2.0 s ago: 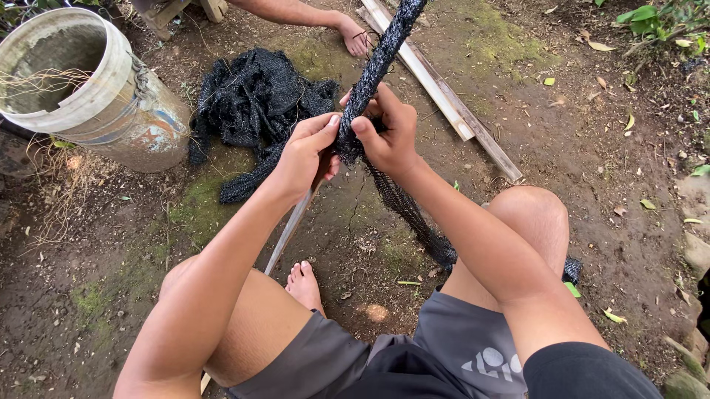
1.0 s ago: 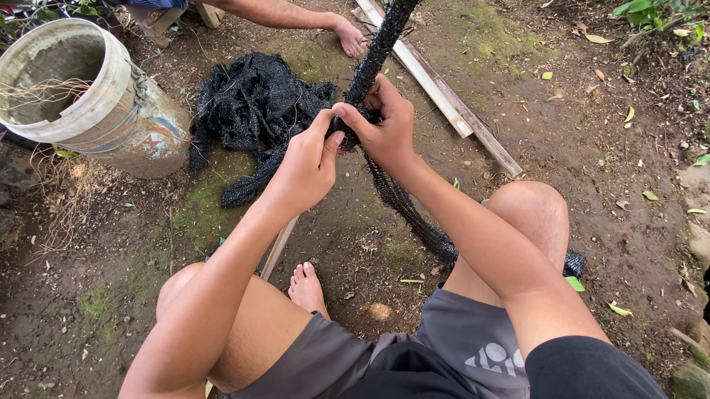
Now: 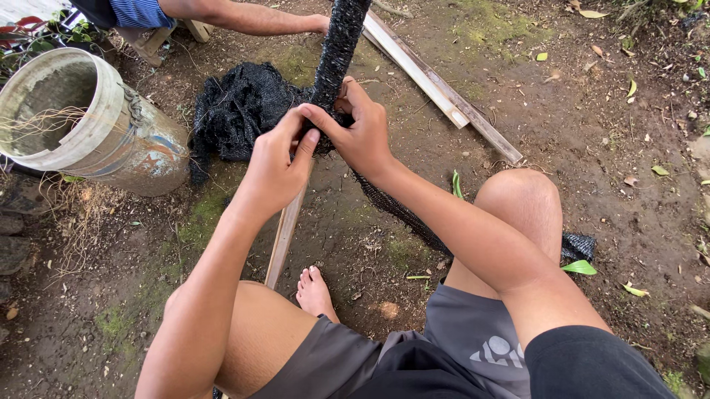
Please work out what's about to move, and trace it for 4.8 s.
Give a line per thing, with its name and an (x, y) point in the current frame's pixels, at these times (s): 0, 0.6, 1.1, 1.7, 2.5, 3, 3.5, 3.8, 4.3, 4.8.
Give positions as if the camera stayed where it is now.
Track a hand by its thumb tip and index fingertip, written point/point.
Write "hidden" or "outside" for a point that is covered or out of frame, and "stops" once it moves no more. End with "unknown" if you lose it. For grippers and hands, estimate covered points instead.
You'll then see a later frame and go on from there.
flat bamboo slat: (308, 150) (292, 181) (303, 183) (284, 195) (280, 165) (280, 183) (280, 200) (302, 189) (309, 188) (318, 179)
black mesh strip: (383, 199) (370, 208) (387, 214) (367, 211) (401, 166) (503, 203) (434, 219) (410, 213) stops
left hand: (313, 134)/(311, 114) (295, 161)/(293, 157) (314, 163)/(307, 157) (288, 180)/(298, 174) (300, 153)/(288, 162) unknown
right hand: (303, 105)/(316, 90) (304, 159)/(322, 163) (309, 171)/(338, 171) (310, 184)/(336, 182) (404, 184)/(433, 179) (510, 226)/(515, 225) (487, 242)/(486, 236) (471, 264)/(476, 226) (501, 244)/(505, 231) (510, 154)/(498, 136)

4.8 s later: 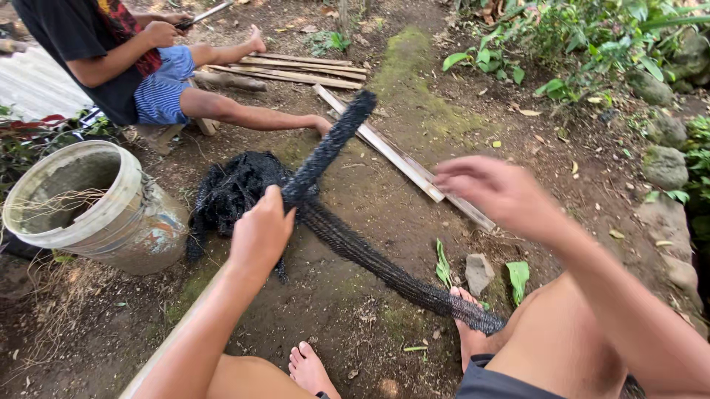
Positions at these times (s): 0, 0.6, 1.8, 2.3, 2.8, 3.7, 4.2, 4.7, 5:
flat bamboo slat: (266, 222) (341, 173) (375, 159) (395, 206) (368, 216) (361, 219) (368, 220) (373, 222) (367, 223)
black mesh strip: (372, 260) (394, 224) (441, 202) (449, 248) (416, 256) (412, 241) (428, 251) (421, 243) (426, 246)
left hand: (298, 205)/(278, 201) (359, 165)/(338, 146) (348, 75)/(374, 61) (390, 138)/(413, 136) (361, 149)/(385, 155) (361, 184)/(372, 180) (376, 195)/(374, 196) (377, 204)/(382, 197) (370, 206)/(379, 198)
right hand: (468, 190)/(455, 175) (349, 146)/(348, 135) (374, 121)/(370, 98) (396, 179)/(391, 161) (373, 185)/(369, 177) (388, 174)/(384, 176) (390, 169)/(391, 171) (386, 163)/(388, 167) (384, 172)/(400, 187)

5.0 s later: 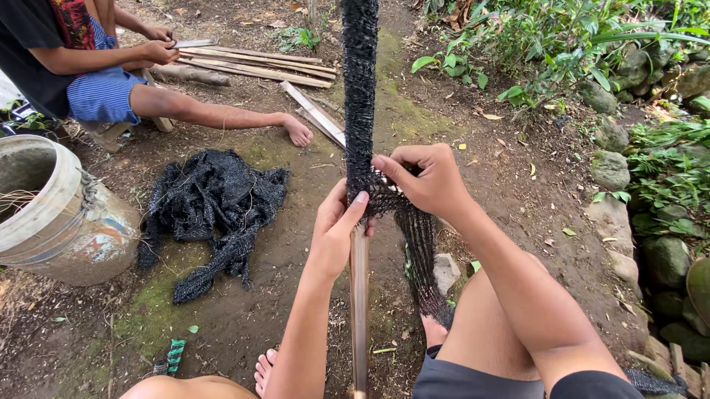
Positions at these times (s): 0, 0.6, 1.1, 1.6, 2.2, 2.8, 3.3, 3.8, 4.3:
flat bamboo slat: (359, 211) (357, 211) (375, 226) (365, 219) (356, 219) (372, 221) (369, 217) (365, 202) (349, 194)
black mesh strip: (415, 233) (417, 247) (416, 253) (405, 255) (413, 258) (412, 247) (410, 249) (404, 239) (403, 230)
left hand: (363, 194)/(371, 187) (353, 196)/(367, 181) (365, 207)/(386, 198) (339, 192)/(381, 178) (350, 194)/(366, 213) (360, 194)/(378, 195) (347, 192)/(375, 188) (357, 187)/(372, 197) (344, 180)/(354, 187)
right hand: (377, 162)/(391, 176) (385, 173)/(390, 184) (386, 198)/(393, 179) (370, 201)/(369, 179) (369, 180)/(372, 179) (379, 202)/(383, 156) (360, 196)/(362, 176) (356, 167)/(359, 158) (363, 169)/(368, 167)

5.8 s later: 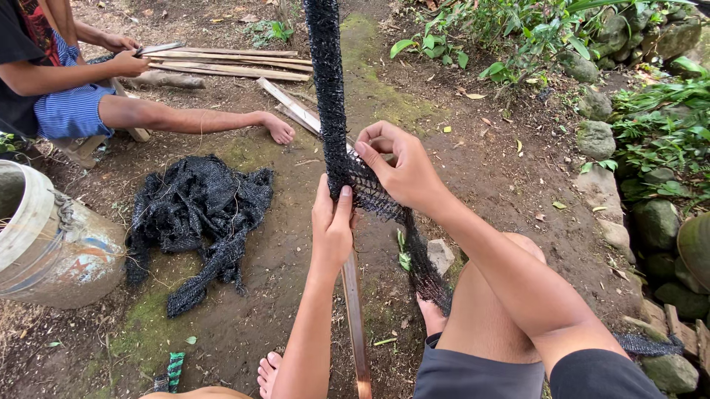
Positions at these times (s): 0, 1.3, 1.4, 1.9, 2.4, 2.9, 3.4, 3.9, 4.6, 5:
flat bamboo slat: (342, 199) (354, 201) (355, 202) (358, 199) (366, 198) (368, 207) (376, 225) (375, 217) (372, 219) (364, 216)
black mesh strip: (408, 227) (422, 223) (421, 223) (420, 220) (423, 222) (421, 236) (431, 254) (427, 253) (437, 259) (430, 262)
left hand: (348, 183)/(352, 177) (341, 181)/(356, 185) (341, 180)/(355, 183) (342, 179)/(365, 176) (381, 190)/(375, 177) (379, 197)/(363, 181) (366, 202)/(386, 205) (368, 198)/(378, 211) (358, 187)/(381, 196) (339, 185)/(368, 189)
right hand: (358, 149)/(361, 149) (376, 160)/(382, 161) (379, 157)/(385, 159) (380, 153)/(384, 156) (378, 170)/(386, 159) (375, 179)/(376, 169) (373, 192)/(388, 190) (383, 177)/(388, 188) (376, 180)/(382, 189) (355, 178)/(365, 182)

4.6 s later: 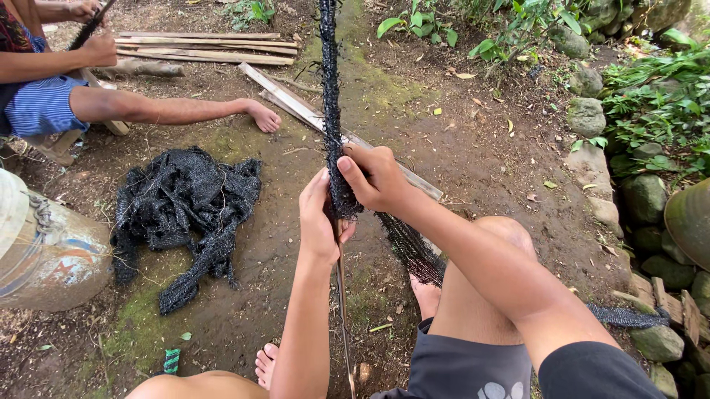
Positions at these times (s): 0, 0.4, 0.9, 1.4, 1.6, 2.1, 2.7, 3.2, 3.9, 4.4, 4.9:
flat bamboo slat: (336, 199) (327, 196) (325, 192) (321, 190) (323, 188) (319, 190) (323, 191) (335, 194) (342, 180) (333, 184) (324, 185)
black mesh strip: (402, 235) (395, 239) (394, 230) (386, 219) (385, 216) (383, 220) (380, 218) (387, 216) (381, 212) (387, 216) (375, 219)
left hand: (320, 168)/(345, 175) (298, 165)/(330, 169) (314, 167)/(334, 171) (309, 162)/(325, 144) (309, 162)/(329, 147) (312, 165)/(326, 164) (325, 161)/(327, 173) (338, 170)/(332, 181) (346, 162)/(338, 170) (335, 158)/(334, 170) (324, 155)/(326, 167)
right hand: (336, 159)/(345, 169) (316, 159)/(328, 162) (328, 148)/(334, 159) (323, 161)/(324, 161) (325, 157)/(323, 163) (332, 181)/(334, 172) (342, 161)/(348, 162) (348, 158)/(355, 153) (359, 130)/(363, 134) (344, 160)/(347, 154) (336, 157)/(342, 169)

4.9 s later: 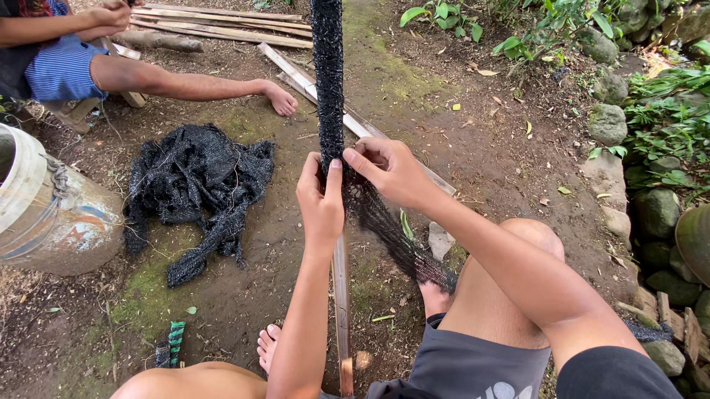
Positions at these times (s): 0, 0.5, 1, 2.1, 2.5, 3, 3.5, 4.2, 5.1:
flat bamboo slat: (334, 183) (334, 183) (331, 179) (331, 175) (338, 178) (334, 182) (338, 175) (368, 196) (385, 192)
black mesh strip: (383, 222) (400, 224) (404, 214) (399, 202) (402, 204) (404, 214) (411, 203) (419, 201) (428, 214)
left hand: (337, 152)/(337, 164) (335, 156)/(339, 164) (331, 155)/(336, 164) (310, 146)/(336, 155) (332, 158)/(355, 174) (326, 162)/(349, 179) (327, 163)/(353, 178) (354, 186)/(375, 215) (372, 179)/(393, 217)
right hand: (349, 154)/(354, 167) (353, 148)/(352, 170) (350, 164)/(366, 171) (336, 153)/(336, 140) (343, 152)/(347, 145) (347, 160)/(375, 167) (364, 143)/(373, 149) (389, 160)/(406, 152) (384, 141)/(411, 162)

